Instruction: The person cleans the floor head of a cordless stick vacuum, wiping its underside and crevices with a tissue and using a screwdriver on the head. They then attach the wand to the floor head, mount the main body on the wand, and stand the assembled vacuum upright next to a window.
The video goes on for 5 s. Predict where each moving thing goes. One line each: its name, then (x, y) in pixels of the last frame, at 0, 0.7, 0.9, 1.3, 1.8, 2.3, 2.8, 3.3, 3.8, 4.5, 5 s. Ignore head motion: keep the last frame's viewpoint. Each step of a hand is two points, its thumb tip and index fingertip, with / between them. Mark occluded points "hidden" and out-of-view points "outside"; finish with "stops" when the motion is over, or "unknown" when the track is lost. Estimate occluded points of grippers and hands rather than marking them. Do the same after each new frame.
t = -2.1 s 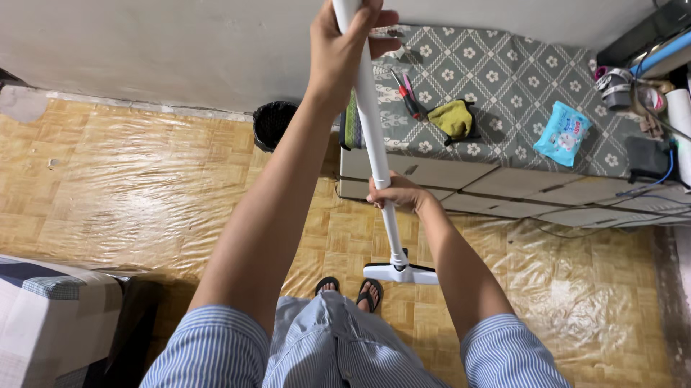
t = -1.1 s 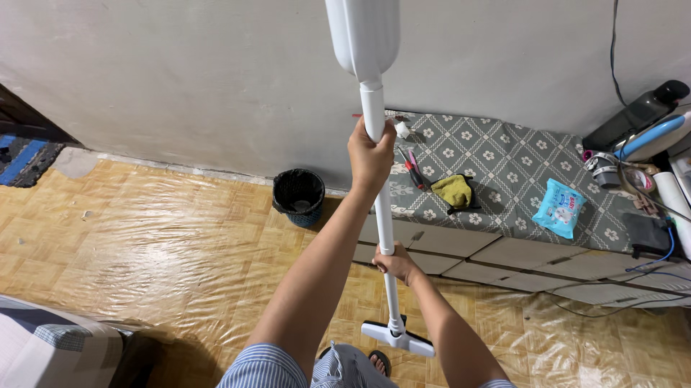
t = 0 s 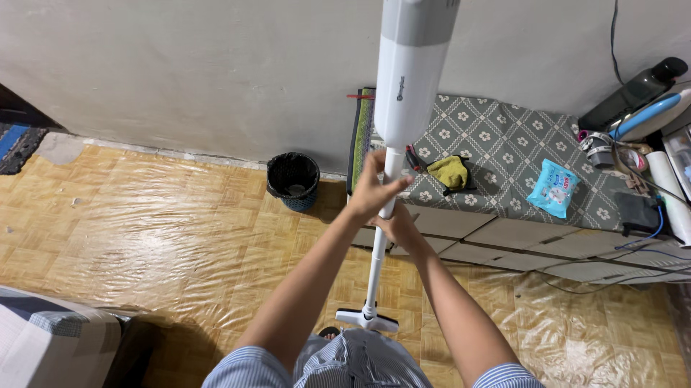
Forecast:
white cordless stick vacuum: (397, 140) (395, 197) (408, 210) (391, 223) (363, 203) (362, 166) (361, 128) (359, 140) (365, 156) (377, 154) (381, 155)
crumpled white tissue: (397, 108) (397, 108) (397, 108) (397, 108) (397, 108) (397, 108) (395, 107) (382, 104) (373, 106) (402, 131) (419, 152)
left hand: (409, 174)/(388, 151) (407, 215)/(394, 166) (411, 240)/(408, 180) (411, 211)/(414, 135) (388, 142)/(378, 129) (380, 112)/(368, 102) (367, 114)/(358, 108) (334, 115)/(348, 124) (342, 124)/(355, 140) (369, 124)/(375, 142) (388, 149)/(390, 165)
right hand: (366, 214)/(370, 212) (417, 222)/(419, 180) (419, 211)/(424, 158) (393, 227)/(408, 195) (359, 211)/(378, 168) (408, 162)/(405, 149) (392, 124)/(387, 103) (383, 118)/(382, 113) (380, 116)/(374, 114) (403, 131)/(400, 126) (422, 147)/(425, 132)

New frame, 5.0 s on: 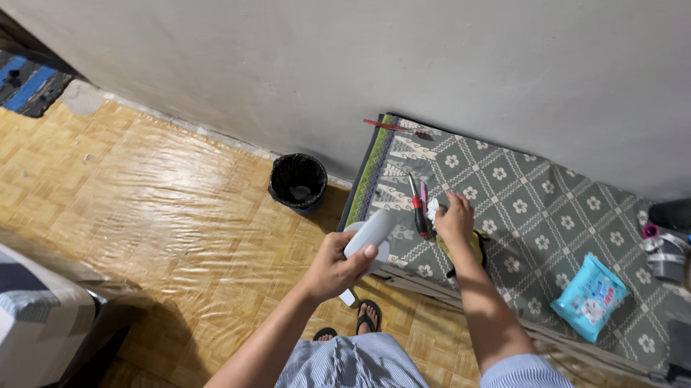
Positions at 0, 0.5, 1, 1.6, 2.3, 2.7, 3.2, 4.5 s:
white cordless stick vacuum: (367, 246) (363, 324) outside outside outside outside outside outside
left hand: (375, 246)/(377, 256) (398, 242)/(387, 267) outside unknown
right hand: (438, 203)/(447, 186) (350, 316)/(384, 252) outside outside outside outside outside outside

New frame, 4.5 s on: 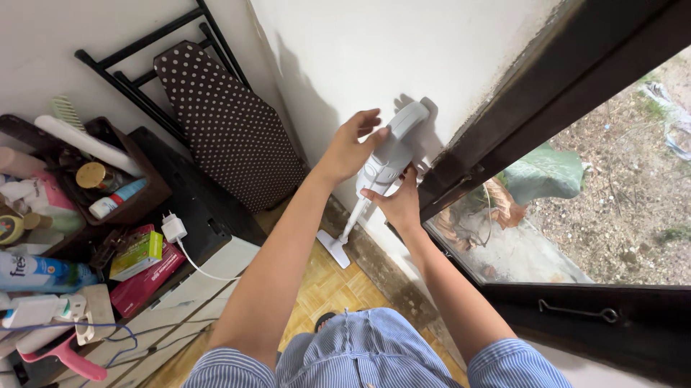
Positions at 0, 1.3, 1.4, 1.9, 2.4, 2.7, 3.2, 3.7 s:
white cordless stick vacuum: (378, 175) (374, 200) stops
left hand: (386, 131)/(378, 112) (277, 365)/(250, 334) (275, 375)/(249, 342) (294, 371)/(268, 339) (299, 366)/(273, 333) (304, 364)/(279, 331) stops
right hand: (362, 194)/(403, 160) (371, 343)/(407, 281) (373, 345)/(411, 282) (387, 354)/(424, 295) stops

